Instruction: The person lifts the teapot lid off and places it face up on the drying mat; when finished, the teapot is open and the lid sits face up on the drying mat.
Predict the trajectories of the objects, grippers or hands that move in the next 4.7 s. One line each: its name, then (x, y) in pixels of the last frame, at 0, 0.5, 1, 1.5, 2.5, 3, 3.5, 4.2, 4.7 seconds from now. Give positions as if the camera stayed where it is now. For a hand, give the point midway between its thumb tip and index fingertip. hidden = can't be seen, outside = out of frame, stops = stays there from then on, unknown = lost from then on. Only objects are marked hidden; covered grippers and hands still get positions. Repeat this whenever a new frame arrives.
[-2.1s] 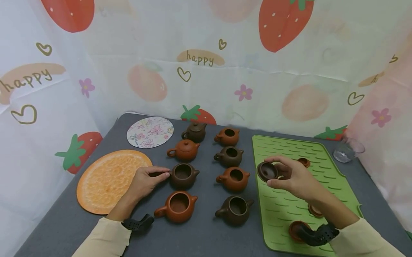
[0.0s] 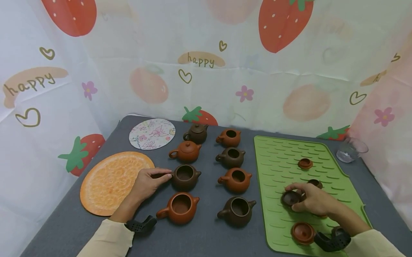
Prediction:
left hand: (172, 171) (172, 171) (172, 170) (171, 168) (172, 145) (175, 149) stops
right hand: (279, 194) (278, 193) (278, 190) (283, 182) (276, 160) (267, 152) (249, 140) (222, 133) (206, 135)

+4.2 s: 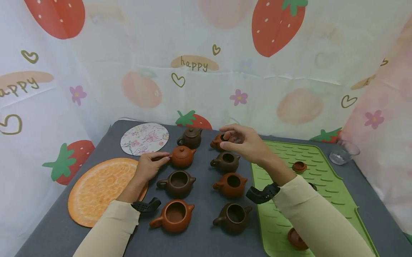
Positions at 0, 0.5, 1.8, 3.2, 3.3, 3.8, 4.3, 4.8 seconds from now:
red clay teapot lid: (182, 151) (182, 151) (181, 151) (181, 147) (181, 147) (181, 146) (189, 142) (197, 143)
right hand: (217, 137) (201, 140) (185, 146) (184, 145) (185, 146) (182, 141) (185, 141) (193, 141)

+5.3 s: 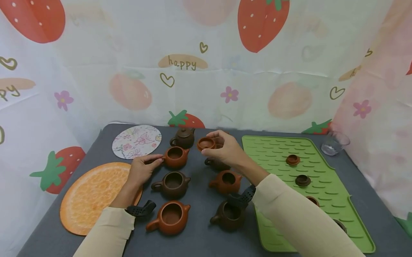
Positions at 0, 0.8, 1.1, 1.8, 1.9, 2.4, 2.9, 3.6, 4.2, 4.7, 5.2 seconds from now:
red clay teapot lid: (207, 144) (234, 150) (242, 153) (262, 157) (265, 158) (272, 163) (277, 167) (276, 174) stops
right hand: (202, 143) (227, 150) (236, 152) (254, 156) (256, 157) (263, 161) (268, 164) (267, 171) (265, 171) (263, 170) (266, 163)

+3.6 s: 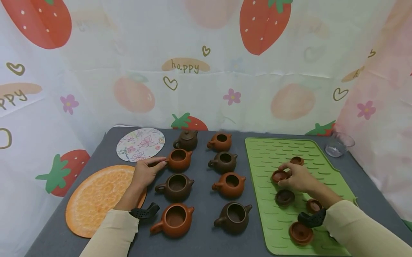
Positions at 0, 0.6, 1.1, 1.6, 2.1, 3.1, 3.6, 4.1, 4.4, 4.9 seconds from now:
left hand: (167, 157) (166, 157) (167, 157) (165, 152) (171, 140) (177, 141) stops
right hand: (270, 173) (268, 173) (267, 172) (270, 165) (261, 146) (220, 128) (200, 125) (189, 128) (186, 131) (184, 133)

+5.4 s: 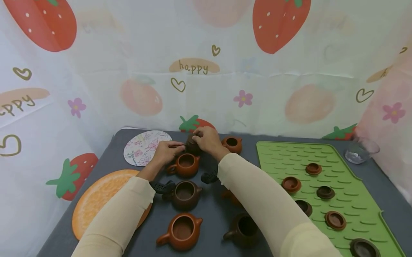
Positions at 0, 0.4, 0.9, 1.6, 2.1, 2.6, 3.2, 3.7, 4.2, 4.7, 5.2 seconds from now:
small dark brown teapot lid: (192, 138) (193, 136) (196, 134) (198, 128) (197, 130) (206, 131) (224, 133) (247, 135) (260, 138) (273, 147) (279, 153)
right hand: (192, 135) (194, 134) (196, 128) (195, 131) (193, 130) (201, 132) (219, 135) (239, 136) (252, 140) (264, 147) (270, 153)

